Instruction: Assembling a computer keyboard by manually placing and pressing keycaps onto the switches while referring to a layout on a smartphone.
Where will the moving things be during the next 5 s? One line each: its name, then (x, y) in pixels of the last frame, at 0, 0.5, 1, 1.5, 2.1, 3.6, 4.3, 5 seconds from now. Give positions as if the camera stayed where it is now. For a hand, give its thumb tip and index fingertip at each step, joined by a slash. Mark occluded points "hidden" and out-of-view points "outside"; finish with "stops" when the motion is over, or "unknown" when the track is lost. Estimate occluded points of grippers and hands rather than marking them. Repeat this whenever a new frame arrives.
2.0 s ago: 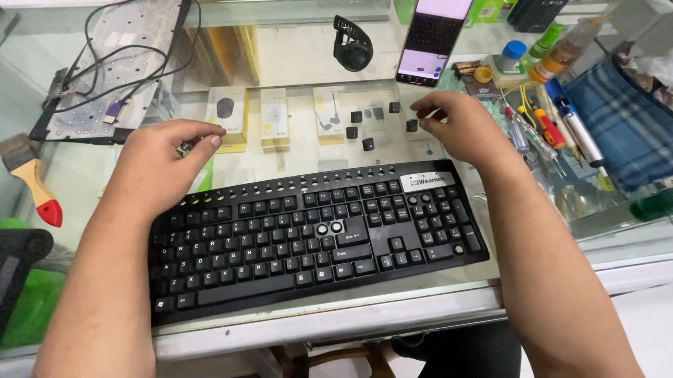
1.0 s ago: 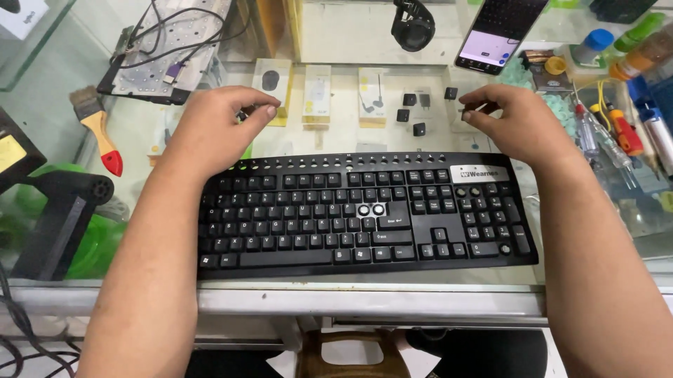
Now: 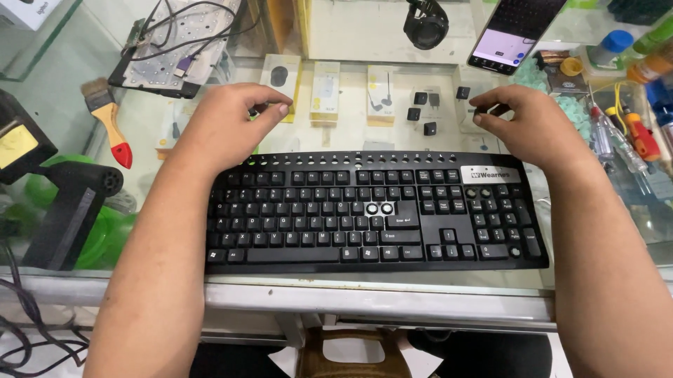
left hand: (283, 107)/(290, 106) (284, 108)/(291, 106) (285, 109)/(290, 107) (285, 110)/(290, 107) (285, 111)/(290, 108) (287, 115)/(293, 112) (355, 193)/(366, 179) (372, 230)/(363, 199)
right hand: (477, 118)/(470, 107) (476, 118)/(471, 108) (476, 118)/(471, 107) (475, 119)/(469, 107) (476, 119)/(470, 107) (478, 119)/(474, 107) (513, 95)/(504, 79) (528, 79)/(515, 69)

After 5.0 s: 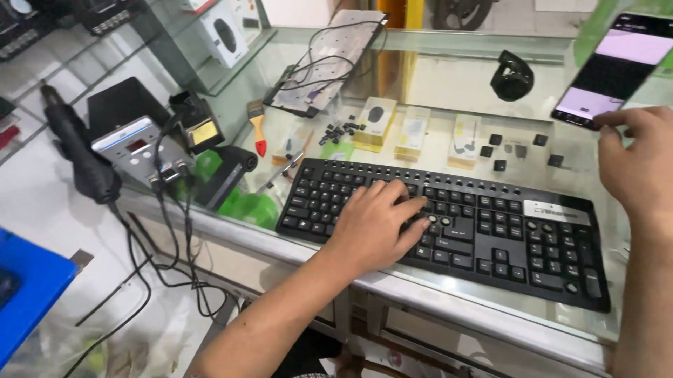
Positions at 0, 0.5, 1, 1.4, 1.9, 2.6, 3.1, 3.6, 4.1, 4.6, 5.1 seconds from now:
black computer keyboard: (436, 229) (436, 229) (436, 229) (436, 229) (436, 229) (436, 229) (436, 229) (415, 213) (414, 209) (429, 168) (454, 140)
curved metal tweezers: (638, 267) (638, 267) (638, 267) (638, 267) (619, 316) (375, 288) (307, 253) (291, 229) (245, 221) (315, 229) (449, 172)
left hand: (425, 223)/(422, 200) (278, 174)/(276, 171) (294, 155)/(285, 156) (325, 182)/(330, 172) (422, 333)/(434, 291) (357, 293)/(365, 280) (314, 247)/(297, 236) (292, 235)/(277, 194) (272, 215)/(266, 193) (327, 229)/(318, 213) (419, 186)/(428, 179)
right hand: (610, 130)/(596, 120) (524, 150)/(516, 140) outside outside (588, 308)/(594, 295) (427, 272)/(438, 201) (421, 267)/(432, 189) (412, 275)/(427, 194) (429, 267)/(428, 191) (453, 203)/(445, 154) (459, 139)/(487, 128)

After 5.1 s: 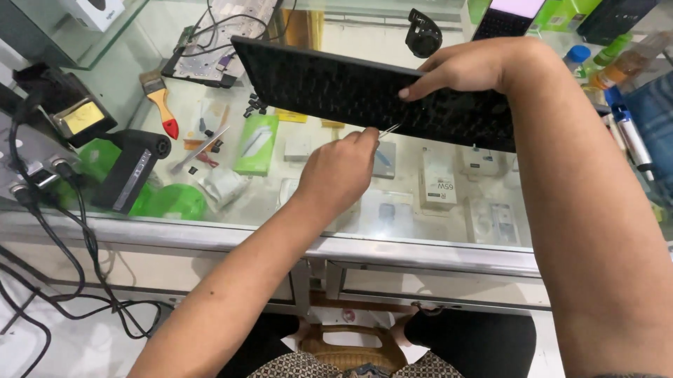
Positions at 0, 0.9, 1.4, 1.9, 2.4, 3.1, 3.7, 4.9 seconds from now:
black computer keyboard: (389, 100) (380, 90) (387, 93) (385, 92) (396, 164) (385, 170) stops
curved metal tweezers: (381, 134) (384, 119) (392, 113) (369, 144) (241, 170) (232, 177) (290, 57) (290, 86)
black keycap: hidden hidden hidden hidden hidden (445, 130) (403, 158) (400, 163)
left hand: (363, 150)/(370, 142) (358, 132)/(370, 129) (367, 124)/(375, 120) (354, 155)/(352, 147) (244, 182)/(241, 173) (241, 181)/(238, 182) (297, 62)/(291, 70) (297, 89)/(293, 96)
right hand: (402, 97)/(420, 85) (403, 87)/(414, 81) (405, 88)/(414, 95) (401, 97)/(421, 86) (387, 215)/(388, 150) (448, 142)/(442, 131) (412, 163)/(406, 156) (406, 168)/(398, 158)

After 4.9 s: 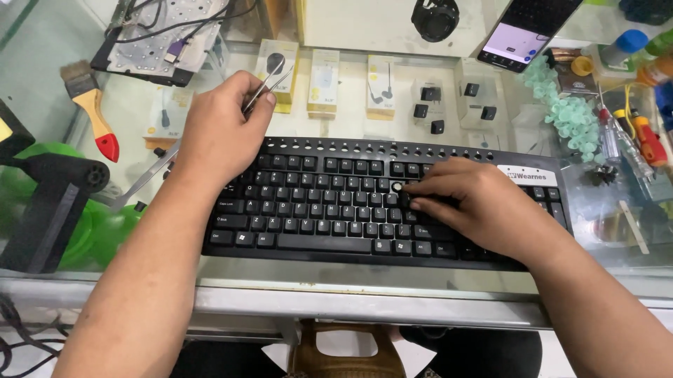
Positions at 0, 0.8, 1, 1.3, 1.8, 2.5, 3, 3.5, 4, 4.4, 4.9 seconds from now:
curved metal tweezers: (260, 91) (246, 86) (247, 78) (256, 84) (259, 89) (243, 95) (243, 96) (244, 94) (244, 100) (250, 102) (251, 101)
left hand: (269, 97)/(264, 105) (255, 90)/(252, 101) (243, 87)/(250, 98) (252, 94)/(256, 100) (251, 100)/(257, 102) (230, 102)/(237, 93) (228, 107)/(233, 95) (230, 105)/(236, 94) (240, 112)/(241, 92) (241, 110)/(239, 92) (238, 112)/(235, 101)
right hand: (414, 206)/(403, 190) (446, 176)/(433, 163) (495, 152)/(480, 144) (489, 158)/(476, 149) (486, 163)/(475, 155) (485, 166)/(474, 158) (533, 136)/(513, 131) (510, 127)/(507, 110) (496, 98)/(488, 82) (508, 99)/(492, 89) (494, 122)/(489, 102)

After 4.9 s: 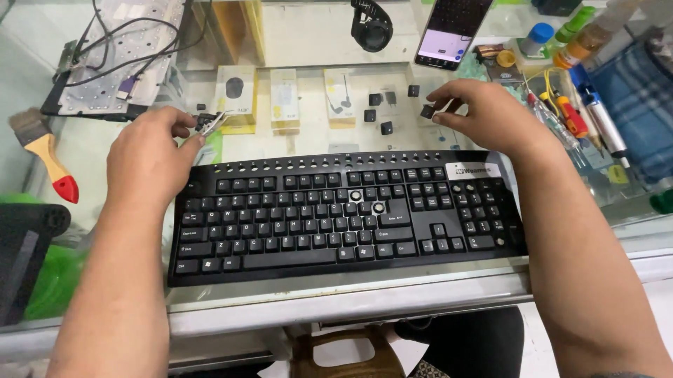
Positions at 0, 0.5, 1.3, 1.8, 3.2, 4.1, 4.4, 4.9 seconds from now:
curved metal tweezers: (209, 127) (207, 129) (206, 118) (204, 105) (213, 117) (222, 122) stops
left hand: (197, 139)/(194, 129) (197, 143)/(196, 136) (188, 130)/(190, 127) (193, 116)/(199, 125) (204, 123)/(210, 134) (214, 130)/(213, 133) stops
right hand: (436, 118)/(430, 101) (435, 120)/(428, 103) (436, 123)/(426, 106) (435, 124)/(424, 105) (439, 120)/(424, 106) (408, 197)/(373, 196) (404, 194)/(374, 194) (404, 195)/(372, 190)

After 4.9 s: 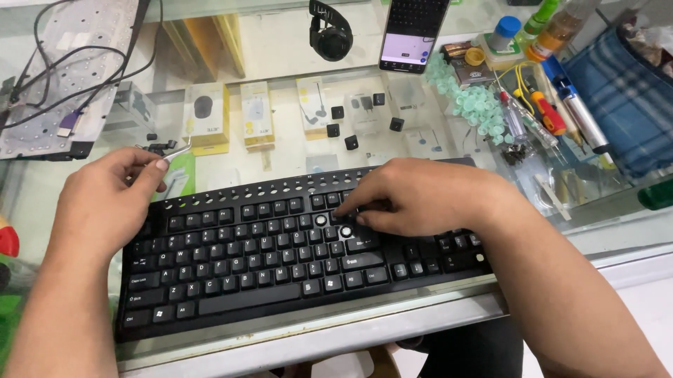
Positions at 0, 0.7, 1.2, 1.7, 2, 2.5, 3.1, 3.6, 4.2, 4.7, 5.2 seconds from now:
right hand: (366, 220)/(335, 215) (368, 221)/(333, 214) (355, 229)/(310, 215) (355, 232)/(313, 217) (354, 233)/(312, 219) (353, 233)/(313, 218) (352, 235)/(314, 218) (351, 238)/(318, 217) (347, 238)/(305, 221) stops

